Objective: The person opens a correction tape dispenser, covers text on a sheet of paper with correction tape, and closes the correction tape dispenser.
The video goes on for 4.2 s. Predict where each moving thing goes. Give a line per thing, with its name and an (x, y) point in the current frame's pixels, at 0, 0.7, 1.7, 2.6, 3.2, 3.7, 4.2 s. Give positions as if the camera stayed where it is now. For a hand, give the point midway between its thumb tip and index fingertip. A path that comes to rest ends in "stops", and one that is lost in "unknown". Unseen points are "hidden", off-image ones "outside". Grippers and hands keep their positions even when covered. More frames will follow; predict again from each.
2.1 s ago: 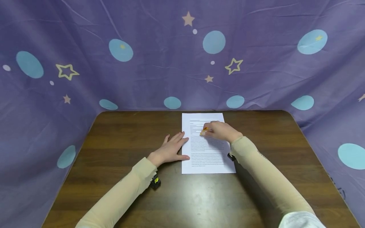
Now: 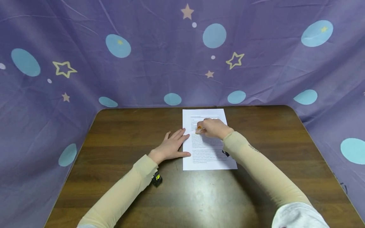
orange and clear correction tape dispenser: (199, 129) (208, 129) (215, 126) (212, 129) (222, 129) (224, 130) (214, 129)
right hand: (197, 132) (204, 133) (209, 130) (209, 132) (218, 132) (221, 131) (210, 132)

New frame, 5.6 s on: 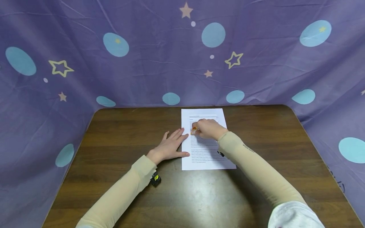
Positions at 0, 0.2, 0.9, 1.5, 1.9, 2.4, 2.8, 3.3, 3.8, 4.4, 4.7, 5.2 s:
orange and clear correction tape dispenser: (194, 130) (196, 130) (203, 130) (206, 129) (208, 129) (205, 130) (204, 131) (205, 131) (207, 132) (211, 131) (214, 131) (219, 132)
right hand: (192, 133) (194, 133) (199, 133) (201, 132) (203, 132) (200, 134) (199, 135) (201, 135) (204, 134) (208, 134) (211, 134) (216, 134)

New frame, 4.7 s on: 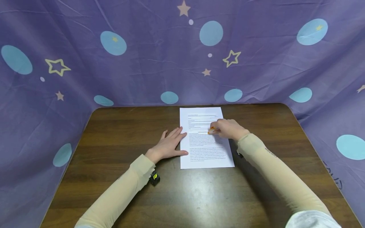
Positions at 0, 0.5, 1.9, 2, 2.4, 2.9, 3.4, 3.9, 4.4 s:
orange and clear correction tape dispenser: (212, 130) (217, 130) (225, 129) (224, 127) (218, 127) (204, 129) (195, 130) stops
right hand: (209, 132) (214, 133) (222, 130) (221, 129) (214, 130) (200, 132) (192, 133) stops

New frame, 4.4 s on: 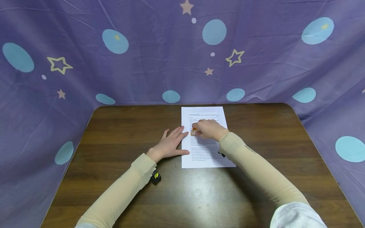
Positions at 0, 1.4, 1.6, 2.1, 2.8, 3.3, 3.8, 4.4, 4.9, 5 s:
orange and clear correction tape dispenser: (194, 130) (201, 128) (203, 128) (208, 128) (210, 130) (212, 131) (215, 130) (220, 131) (225, 131) (226, 131)
right hand: (192, 133) (198, 131) (200, 130) (204, 131) (205, 134) (207, 134) (212, 134) (217, 134) (223, 132) (224, 132)

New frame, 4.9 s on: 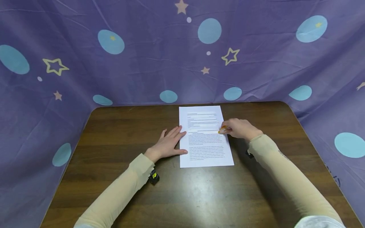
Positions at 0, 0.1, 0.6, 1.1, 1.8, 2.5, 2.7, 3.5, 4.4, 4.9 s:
orange and clear correction tape dispenser: (222, 129) (224, 129) (225, 129) (220, 129) (211, 130) (210, 132) (210, 132) (217, 131) (224, 131) (224, 131)
right hand: (220, 131) (221, 131) (222, 131) (216, 133) (206, 134) (208, 133) (209, 133) (215, 132) (222, 132) (223, 133)

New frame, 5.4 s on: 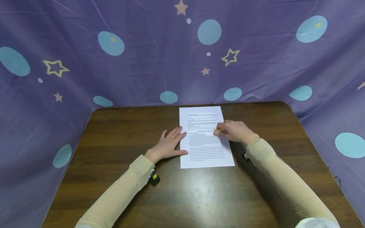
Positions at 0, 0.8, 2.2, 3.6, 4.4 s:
orange and clear correction tape dispenser: (218, 130) (197, 132) (198, 134) (210, 131) (217, 132)
right hand: (215, 134) (194, 135) (196, 136) (206, 134) (213, 134)

